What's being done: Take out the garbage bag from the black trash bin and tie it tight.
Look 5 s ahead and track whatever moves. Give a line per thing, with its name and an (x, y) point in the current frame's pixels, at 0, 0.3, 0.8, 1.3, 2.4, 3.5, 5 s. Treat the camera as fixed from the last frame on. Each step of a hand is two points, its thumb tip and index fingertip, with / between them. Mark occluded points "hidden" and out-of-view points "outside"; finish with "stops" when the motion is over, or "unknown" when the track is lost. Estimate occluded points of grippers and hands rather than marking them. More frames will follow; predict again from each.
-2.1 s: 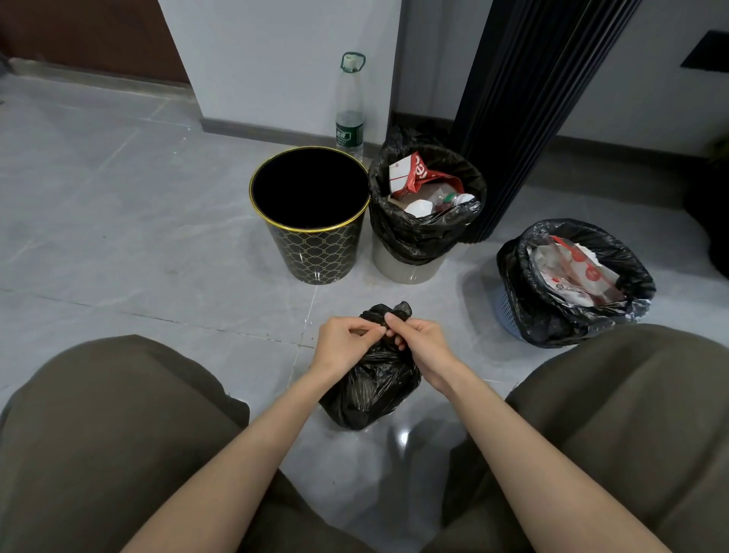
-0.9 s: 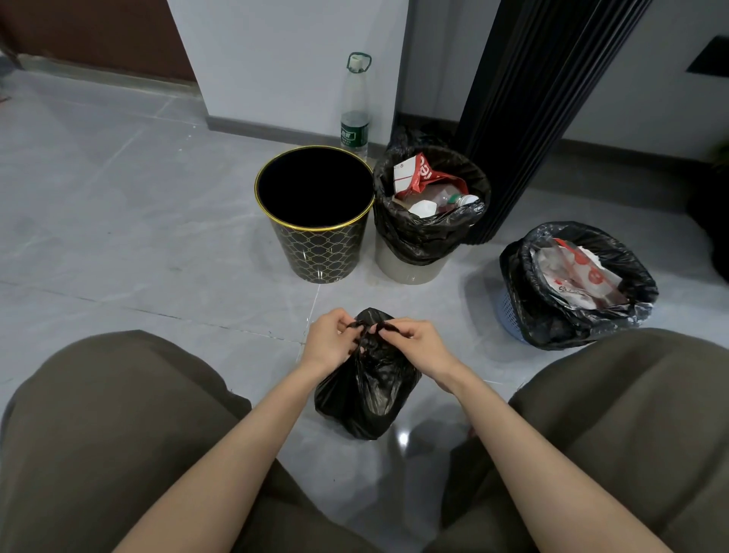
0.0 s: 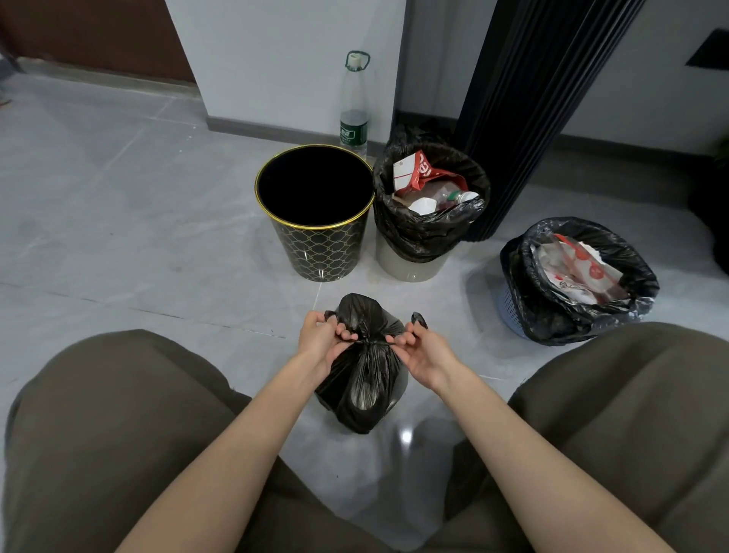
left hand: (332, 322)/(331, 321) (337, 308)/(340, 311) (375, 327)/(378, 328) (370, 312)/(369, 314) (335, 324)/(352, 318) (359, 307)/(356, 328) (365, 333)/(369, 344)
right hand: (413, 323)/(410, 328) (408, 306)/(401, 317) (396, 299)/(385, 303) (399, 333)/(394, 320) (366, 326)/(365, 326) (361, 340)/(366, 352) (373, 328)/(376, 331)

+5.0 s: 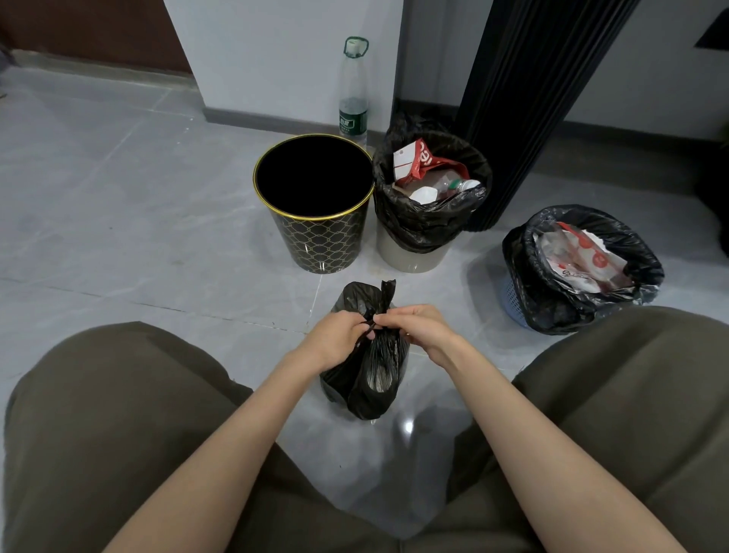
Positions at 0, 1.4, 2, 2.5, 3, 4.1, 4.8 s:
left hand: (365, 323)/(370, 335) (380, 332)/(362, 337) (364, 338)/(361, 320) (360, 319)/(362, 315) (371, 351)/(365, 347) (370, 322)/(376, 324) (349, 320)/(352, 327)
right hand: (373, 318)/(377, 322) (378, 321)/(392, 325) (384, 338)/(387, 328) (397, 327)/(379, 326) (386, 325)/(377, 316) (404, 342)/(382, 321) (397, 323)/(396, 330)

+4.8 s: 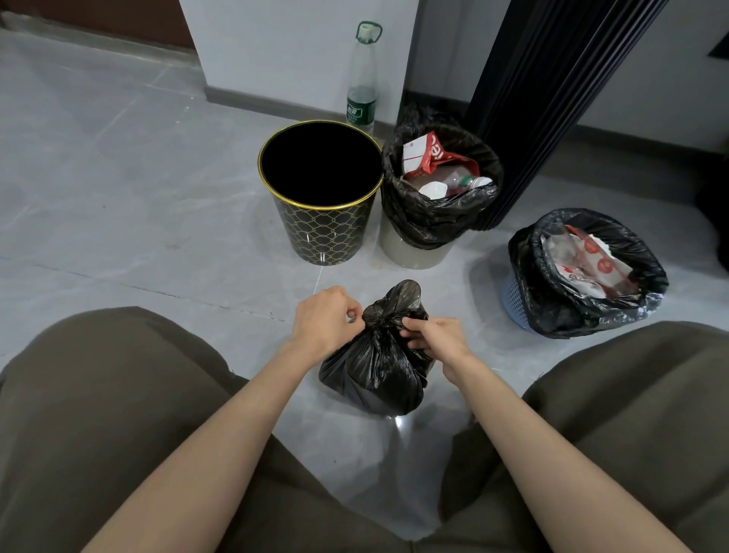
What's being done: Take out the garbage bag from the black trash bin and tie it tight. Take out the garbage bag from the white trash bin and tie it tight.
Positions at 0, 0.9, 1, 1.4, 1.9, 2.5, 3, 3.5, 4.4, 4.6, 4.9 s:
small black garbage bag: (378, 358) (379, 357) (380, 359) (387, 344) (339, 286) (328, 251) (323, 266) (316, 241) stops
black garbage bag with red carton inside: (440, 181) (440, 181) (440, 181) (440, 181) (440, 181) (440, 181) (440, 181) (440, 181) (447, 244) stops
white trash bin: (413, 251) (413, 251) (413, 251) (413, 251) (413, 251) (413, 251) (413, 251) (413, 251) (420, 316) (423, 322) (426, 308)
left hand: (354, 314)/(357, 322) (370, 323)/(365, 313) (387, 340)/(365, 299) (400, 371)/(362, 300) (332, 287)/(301, 238) (319, 243)/(293, 197) (355, 207)/(346, 175) (395, 204)/(395, 180) (393, 286)/(380, 280) (403, 290)/(399, 280) (399, 285)/(402, 285)
right hand: (402, 320)/(402, 327) (399, 321)/(407, 319) (400, 321)/(420, 308) (395, 332)/(419, 318) (352, 295)/(369, 276) (340, 261)/(357, 245) (431, 223)/(428, 221) (442, 199)/(436, 208) (470, 289)/(464, 291) (474, 294)/(470, 298) (479, 290)/(470, 297)

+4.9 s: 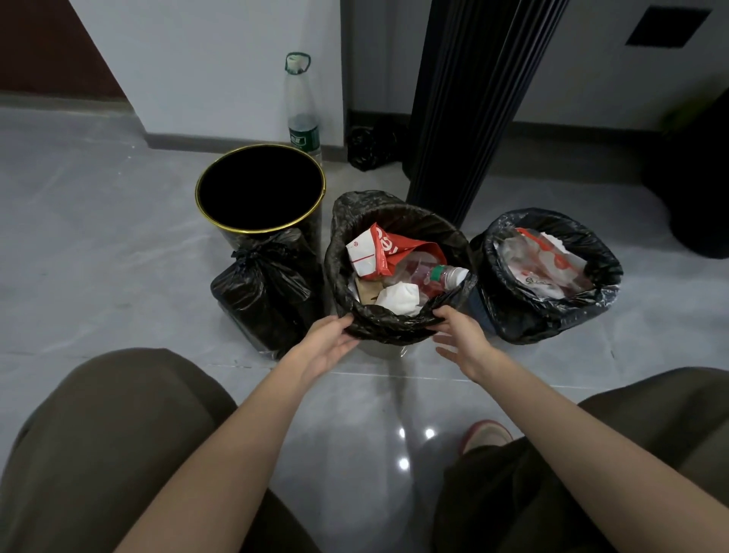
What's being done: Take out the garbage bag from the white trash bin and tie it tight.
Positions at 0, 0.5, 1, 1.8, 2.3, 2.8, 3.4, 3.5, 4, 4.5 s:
black garbage bag with red carton inside: (399, 269) (398, 274) (403, 265) (399, 261) (392, 264) (383, 267) (394, 269) (394, 270) (397, 272) (400, 270)
left hand: (354, 319)/(356, 319) (366, 314)/(357, 316) (371, 281)/(354, 289) (341, 228)/(340, 231) (348, 229)/(340, 251) (326, 232)/(327, 238) (361, 252)/(364, 254) (363, 252)/(366, 253) (361, 268)/(361, 271) (359, 282)/(362, 284)
right hand: (434, 313)/(428, 319) (424, 329)/(408, 331) (486, 249)/(482, 245) (451, 219)/(437, 225) (433, 225)/(460, 250) (412, 232)/(406, 242) (372, 332)/(401, 254) (380, 308)/(406, 245) (374, 292)/(378, 245) (377, 280)/(356, 261)

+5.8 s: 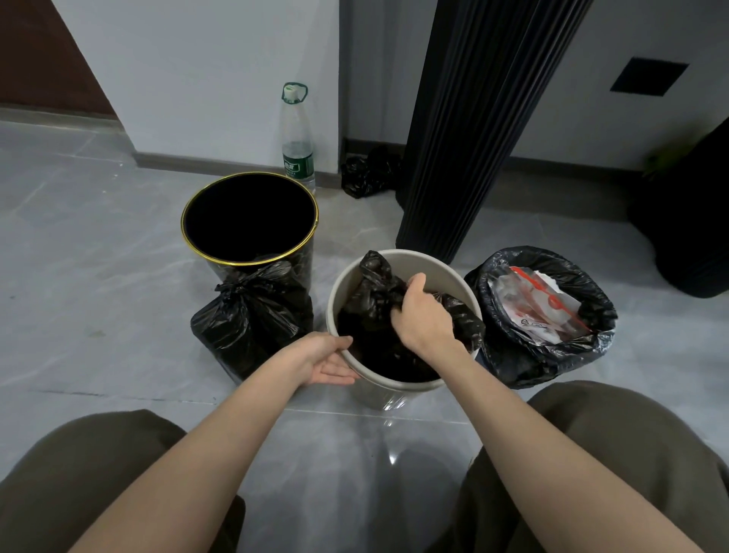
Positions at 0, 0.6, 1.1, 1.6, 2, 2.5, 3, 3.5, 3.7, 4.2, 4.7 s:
black garbage bag with red carton inside: (393, 316) (394, 316) (404, 265) (460, 218) (530, 272) (453, 292) (358, 393) (341, 441) (343, 445) (347, 435) (345, 419)
white trash bin: (390, 382) (389, 384) (391, 345) (368, 310) (386, 240) (376, 248) stops
left hand: (354, 344)/(354, 355) (354, 344)/(353, 352) (356, 319)/(354, 321) (355, 304)/(361, 309) (352, 257)/(365, 248) (361, 251)/(354, 236) (324, 307)/(324, 315) (310, 409)/(304, 408) (267, 389)/(268, 385) (235, 375)/(228, 376) (216, 366)/(212, 372)
right hand: (398, 305)/(417, 283) (426, 307)/(413, 296) (457, 245)/(450, 231) (517, 192)/(538, 176) (566, 201)/(573, 179) (494, 248)/(494, 235) (384, 348)/(383, 343) (351, 406)/(340, 397) (350, 408)/(346, 398) (402, 384)/(404, 359) (442, 396)/(434, 323)

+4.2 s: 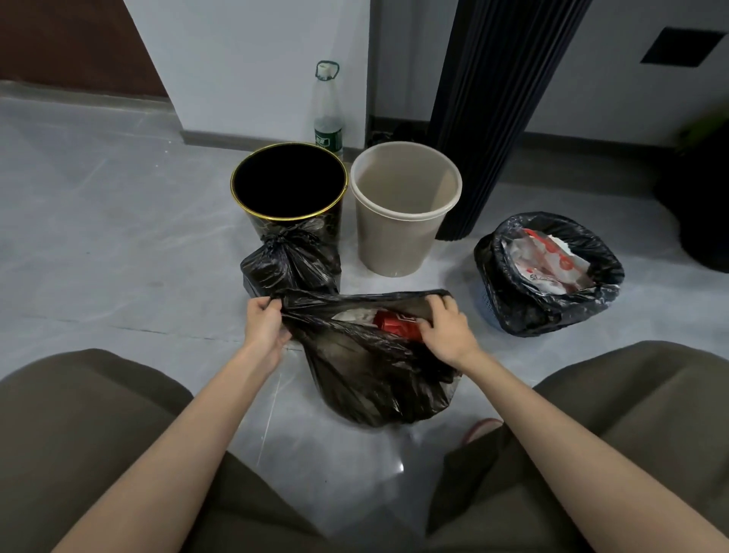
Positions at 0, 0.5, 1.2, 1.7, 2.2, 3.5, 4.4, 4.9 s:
black garbage bag with red carton inside: (370, 355) (369, 340) (362, 344) (369, 358) (369, 362) (365, 378) stops
left hand: (280, 302)/(275, 300) (265, 293)/(263, 295) (250, 292)/(246, 287) (258, 291)/(252, 292) (283, 286)/(285, 282) (302, 345)/(296, 329) (328, 315)/(323, 336) (299, 334)/(292, 334)
right hand: (419, 316)/(421, 299) (453, 328)/(448, 263) (434, 298)/(445, 296) (318, 344)/(354, 275) (289, 345)/(309, 307) (345, 351)/(339, 348) (330, 342)/(326, 334) (336, 341)/(328, 333)

